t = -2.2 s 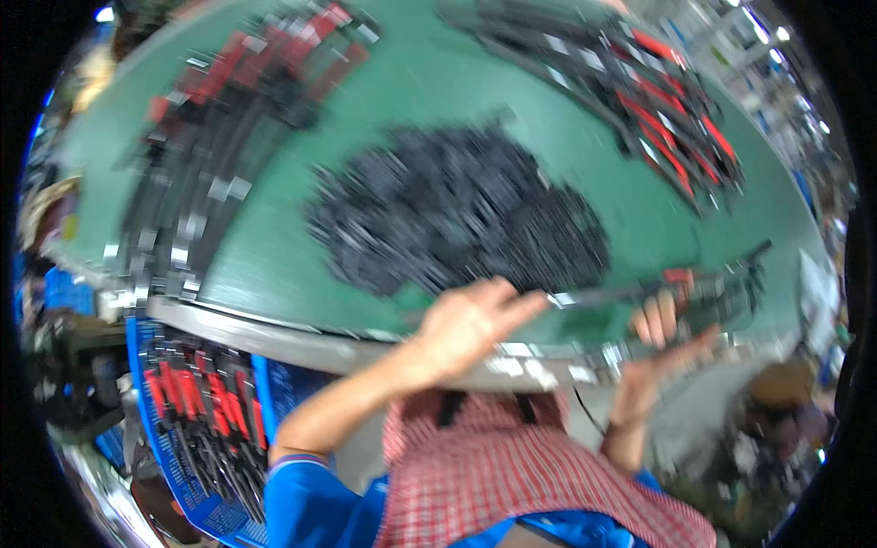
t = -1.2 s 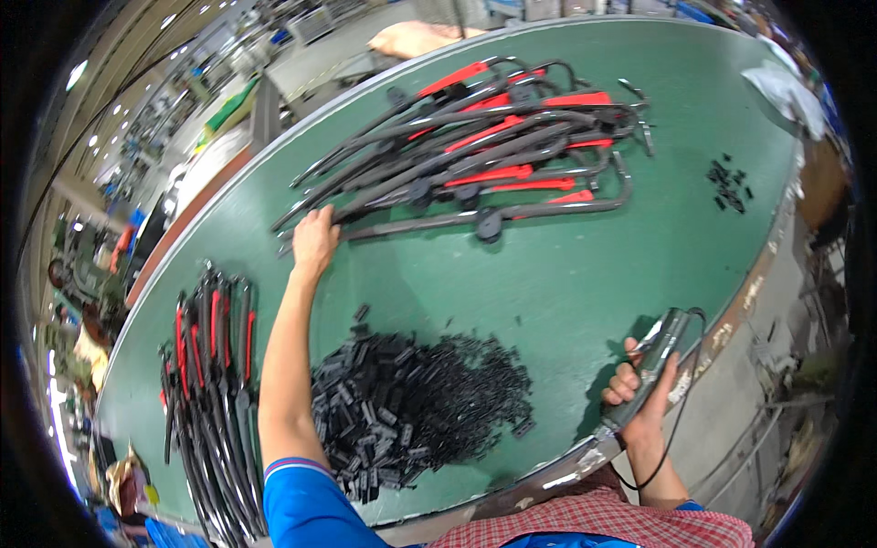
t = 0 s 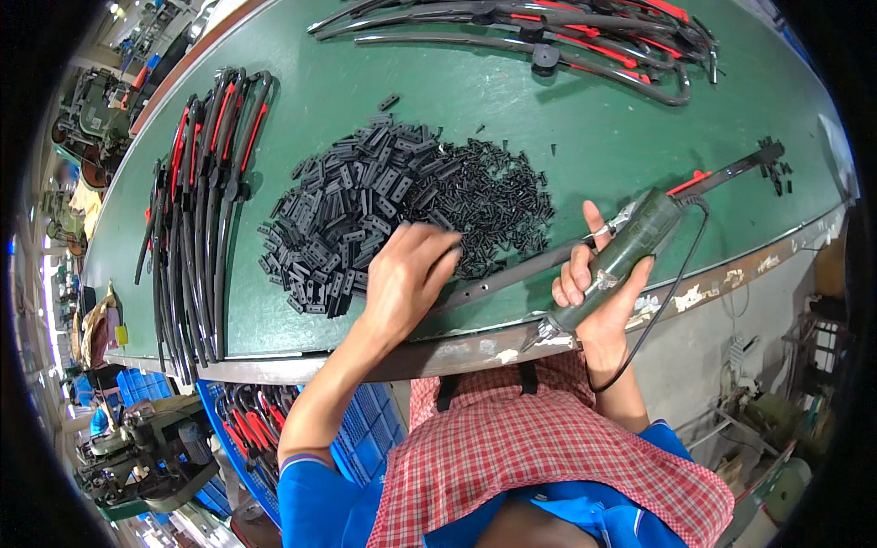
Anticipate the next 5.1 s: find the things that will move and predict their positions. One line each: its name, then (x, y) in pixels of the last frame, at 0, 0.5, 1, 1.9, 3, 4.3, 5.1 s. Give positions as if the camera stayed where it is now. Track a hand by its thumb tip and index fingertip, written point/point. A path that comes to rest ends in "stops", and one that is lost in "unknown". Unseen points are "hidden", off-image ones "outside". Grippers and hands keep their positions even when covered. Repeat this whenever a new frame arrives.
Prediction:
green corded electric screwdriver: (619, 260) (632, 257) (652, 242) (616, 246) (610, 249) (505, 314) (591, 248)
gray metal tube with red lever: (582, 249) (582, 249) (582, 249) (542, 261) (531, 265) (502, 280) (502, 275)
small black plastic bracket: hidden hidden hidden hidden (318, 252) (481, 296) (465, 290)
left hand: (460, 263)/(458, 237) (468, 253)/(466, 253) (472, 260)/(482, 261) (450, 317)/(453, 287) (322, 257)/(319, 242) (480, 304)/(473, 288) (473, 295)/(463, 257)
right hand: (661, 258)/(585, 205) (692, 258)/(610, 180) (737, 307)/(672, 134) (677, 229)/(619, 184) (667, 228)/(607, 187) (538, 409)/(462, 187) (676, 321)/(574, 136)

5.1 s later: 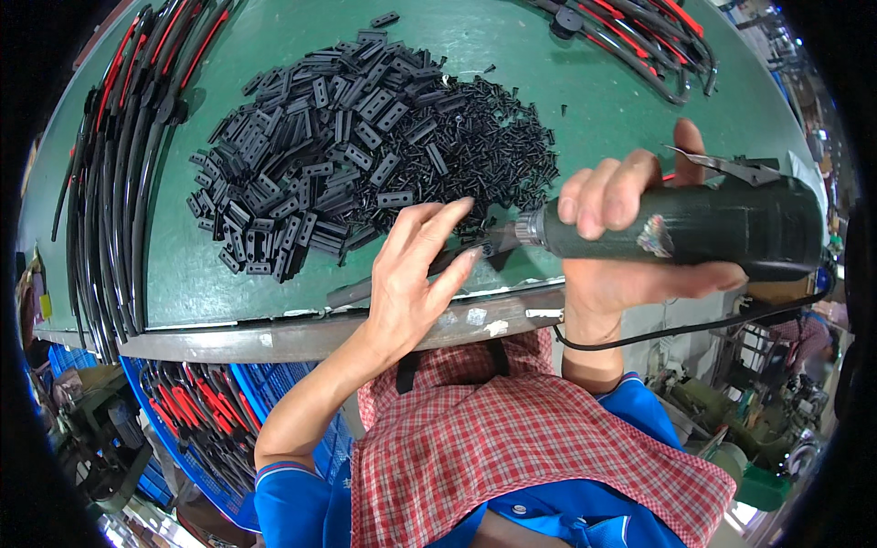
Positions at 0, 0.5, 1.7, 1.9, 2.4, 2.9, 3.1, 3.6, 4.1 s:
green corded electric screwdriver: (671, 226) (655, 221) (597, 328) (618, 230) (633, 218) (670, 267) (668, 274) (665, 272) (672, 269)
gray metal tube with red lever: (504, 236) (504, 236) (480, 251) (490, 246) (523, 227) (577, 205) (324, 32) (76, 146) hidden
left hand: (470, 256)/(468, 209) (466, 253)/(457, 244) (458, 272)/(457, 242) (461, 271)/(459, 240) (455, 262)/(452, 234) (437, 256)/(464, 228) (228, 200)/(212, 163) (96, 169)/(93, 169) outside
right hand: (738, 310)/(678, 110) (739, 297)/(657, 97) (526, 310)/(484, 139) (670, 289)/(536, 101) (684, 296)/(491, 107) (710, 277)/(673, 213) (707, 280)/(683, 233) (697, 277)/(679, 233) (695, 277)/(674, 240)

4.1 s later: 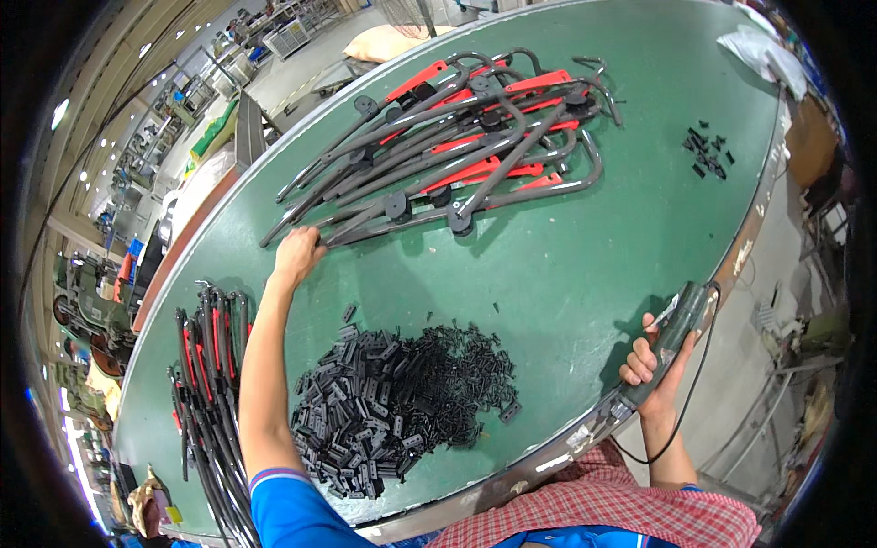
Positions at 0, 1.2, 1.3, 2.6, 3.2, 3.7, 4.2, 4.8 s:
green corded electric screwdriver: (665, 345) (584, 396) (582, 396) (540, 406) (563, 385) (557, 390) (545, 397) (474, 488)
gray metal tube with red lever: (432, 181) (505, 426) (505, 426) (505, 426) (505, 426) (505, 426) (502, 425) (484, 439)
small black plastic bracket: hidden hidden hidden hidden (344, 437) (349, 427) (461, 457) (472, 454)
left hand: (320, 251)/(312, 240) (457, 416)/(448, 397) (460, 411)/(450, 393) (446, 427)/(465, 440) (349, 429)/(342, 440) (359, 426)/(341, 420) (470, 462)/(457, 450) (475, 460)/(463, 452)
right hand: (693, 329)/(650, 321) (621, 375)/(542, 359) (619, 376)/(541, 359) (626, 412)/(521, 332) (601, 353)/(535, 343) (593, 358)/(528, 355) (589, 361)/(522, 364) (495, 540)/(428, 407)

